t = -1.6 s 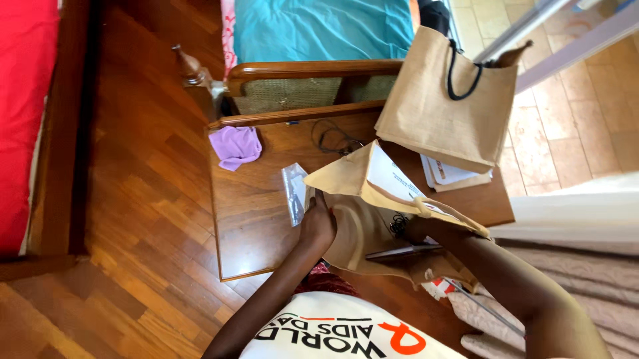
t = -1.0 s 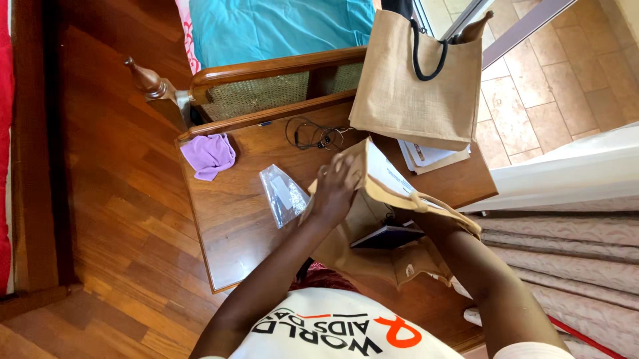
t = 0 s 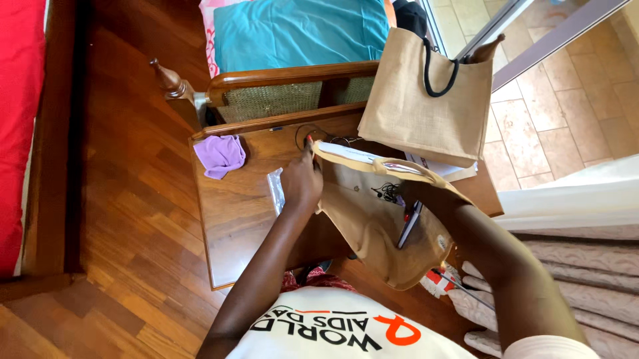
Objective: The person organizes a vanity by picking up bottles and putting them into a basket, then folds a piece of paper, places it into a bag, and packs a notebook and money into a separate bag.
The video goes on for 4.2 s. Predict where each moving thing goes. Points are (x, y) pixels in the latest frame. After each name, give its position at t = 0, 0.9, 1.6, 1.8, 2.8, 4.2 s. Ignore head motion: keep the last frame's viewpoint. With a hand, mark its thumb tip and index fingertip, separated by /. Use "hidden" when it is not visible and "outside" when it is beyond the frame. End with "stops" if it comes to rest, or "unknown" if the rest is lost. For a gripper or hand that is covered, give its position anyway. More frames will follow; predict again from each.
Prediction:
jute bag with white printed panel: (387, 209) (383, 203) (382, 205) (384, 208) (382, 164) (354, 180)
dark blue notebook: (409, 225) (378, 222) (374, 233) (375, 235) (385, 192) hidden
left hand: (315, 163)/(308, 137) (320, 174)/(319, 150) (321, 181)/(320, 157) (323, 178)/(320, 157) (313, 102)/(319, 88) (334, 203)/(340, 197)
right hand: (379, 185)/(379, 181) (343, 184)/(345, 181) (341, 193)/(344, 190) (343, 194)/(346, 191) (460, 166)/(456, 163) (396, 184)/(390, 183)

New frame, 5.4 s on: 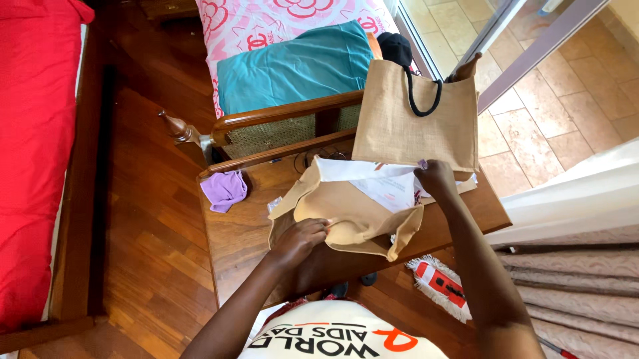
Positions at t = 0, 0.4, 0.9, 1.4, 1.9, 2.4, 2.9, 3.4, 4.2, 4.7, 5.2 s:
jute bag with white printed panel: (347, 207) (346, 211) (339, 210) (340, 211) (333, 214) (329, 216) (325, 213) (319, 202) (311, 216) (311, 216) hidden
folded purple banknotes: (422, 165) (417, 175) (408, 184) (402, 177) (388, 183) (374, 192) (380, 170) (378, 165) (263, 261) outside outside
left hand: (320, 238)/(325, 233) (318, 231)/(320, 230) (314, 221)/(312, 223) (307, 244)/(317, 240) (329, 170)/(328, 158) (314, 158)/(314, 149) (317, 159)/(319, 152) (308, 154)/(314, 154) (259, 250)/(269, 247) outside outside
right hand: (415, 170)/(423, 173) (411, 179)/(417, 181) (404, 186)/(412, 185) (395, 175)/(401, 177) (377, 181)/(382, 187) (366, 193)/(375, 194) (371, 168)/(374, 171) (364, 165)/(367, 169) (260, 268)/(258, 255) outside outside

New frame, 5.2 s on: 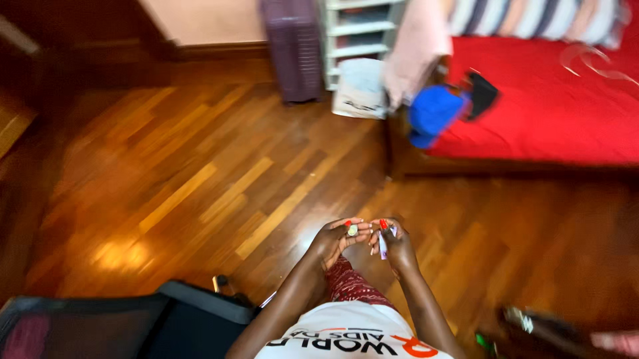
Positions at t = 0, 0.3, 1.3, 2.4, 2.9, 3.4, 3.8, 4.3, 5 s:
folded purple banknotes: (384, 242) (318, 162) (22, 133) hidden hidden hidden hidden hidden outside
coin: (352, 230) (283, 169) hidden hidden hidden hidden hidden hidden hidden
left hand: (351, 223)/(360, 221) (283, 167)/(285, 158) (30, 155)/(14, 141) outside outside outside outside outside outside
right hand: (382, 225)/(374, 224) (304, 162)/(307, 166) (9, 143)/(14, 141) outside outside outside outside outside outside

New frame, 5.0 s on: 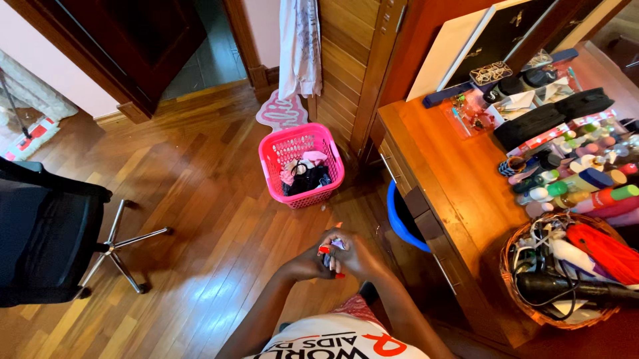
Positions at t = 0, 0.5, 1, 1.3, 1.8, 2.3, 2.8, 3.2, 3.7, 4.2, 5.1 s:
small patterned coin purse: (469, 214) (352, 240) (261, 274) (165, 328) outside outside outside outside outside outside outside
folded purple banknotes: (337, 244) (357, 229) (289, 243) (220, 259) (62, 334) outside outside outside outside outside outside
left hand: (336, 276)/(344, 233) (359, 258)/(345, 207) (293, 278)/(272, 231) (221, 323)/(186, 275) outside/(32, 339) outside outside outside outside outside outside
right hand: (327, 246)/(326, 248) (346, 240)/(344, 236) (276, 248)/(275, 248) (206, 264)/(205, 263) (55, 349)/(48, 349) outside outside outside outside outside outside

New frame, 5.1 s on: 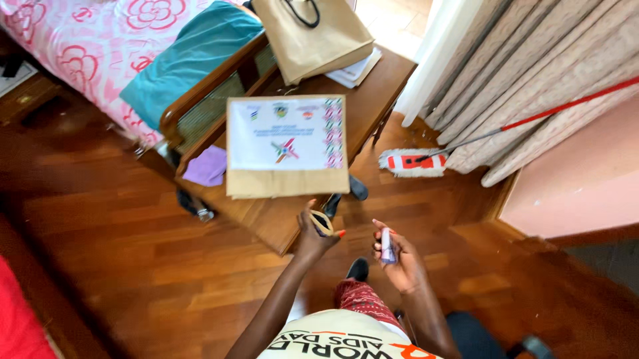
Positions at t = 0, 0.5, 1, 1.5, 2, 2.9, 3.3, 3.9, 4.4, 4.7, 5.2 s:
jute bag with black handles: (315, 35) (315, 35) (315, 35) (315, 35) (315, 35) (316, 48) (310, 58) (324, 70) (328, 84) (324, 76) (319, 66)
small patterned coin purse: (321, 222) (363, 137) (368, 89) (345, 81) (350, 61) (355, 69) stops
folded purple banknotes: (387, 246) (430, 155) (426, 69) (396, 43) (366, 11) (381, 10) (390, 10) (375, 15) (364, 19) hidden hidden
left hand: (344, 236)/(310, 202) (375, 149)/(355, 119) (372, 96)/(368, 82) (347, 87)/(343, 77) (362, 78)/(352, 60) (328, 55)/(321, 78) (323, 47)/(323, 59) (326, 51)/(323, 57) (328, 59)/(322, 63) (325, 53)/(318, 58) (328, 39)/(322, 48)
right hand: (394, 233)/(377, 223) (433, 137)/(422, 138) (432, 56)/(417, 61) (397, 31)/(385, 38) (359, 3)/(354, 6) outside (388, 13)/(385, 7) (395, 25)/(389, 27) (359, 18)/(353, 24) (358, 24)/(345, 29) (349, 13)/(340, 18)

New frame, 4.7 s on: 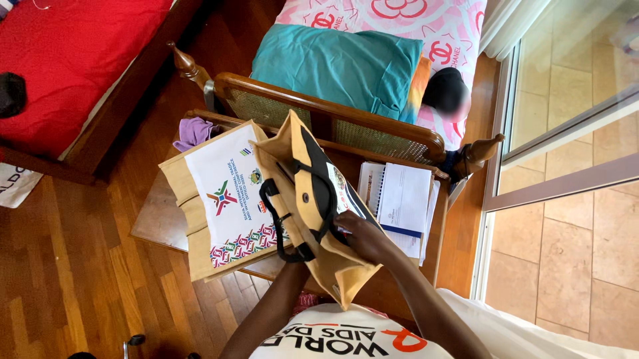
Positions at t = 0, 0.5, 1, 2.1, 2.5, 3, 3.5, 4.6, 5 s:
jute bag with black handles: (318, 209) (323, 198) (327, 198) (353, 196) (350, 195) (346, 188) (362, 180) (358, 183) (356, 186)
folded purple banknotes: hidden hidden hidden hidden hidden (372, 172) (414, 187) (356, 184) hidden
left hand: (300, 204)/(315, 196) (323, 201)/(325, 196) (323, 209)/(326, 203) (339, 214)/(327, 196) (337, 216)/(329, 196) (342, 206)/(335, 191) (354, 195)/(345, 181) (312, 236)/(312, 194) (312, 236)/(291, 196)
right hand: (345, 235)/(335, 220) (338, 219)/(337, 208) (369, 188)/(374, 187) (345, 171)/(346, 171) (341, 170)/(342, 168) (372, 167)/(367, 159) (402, 193)/(404, 186) (362, 190)/(362, 185) (342, 212)/(340, 210)

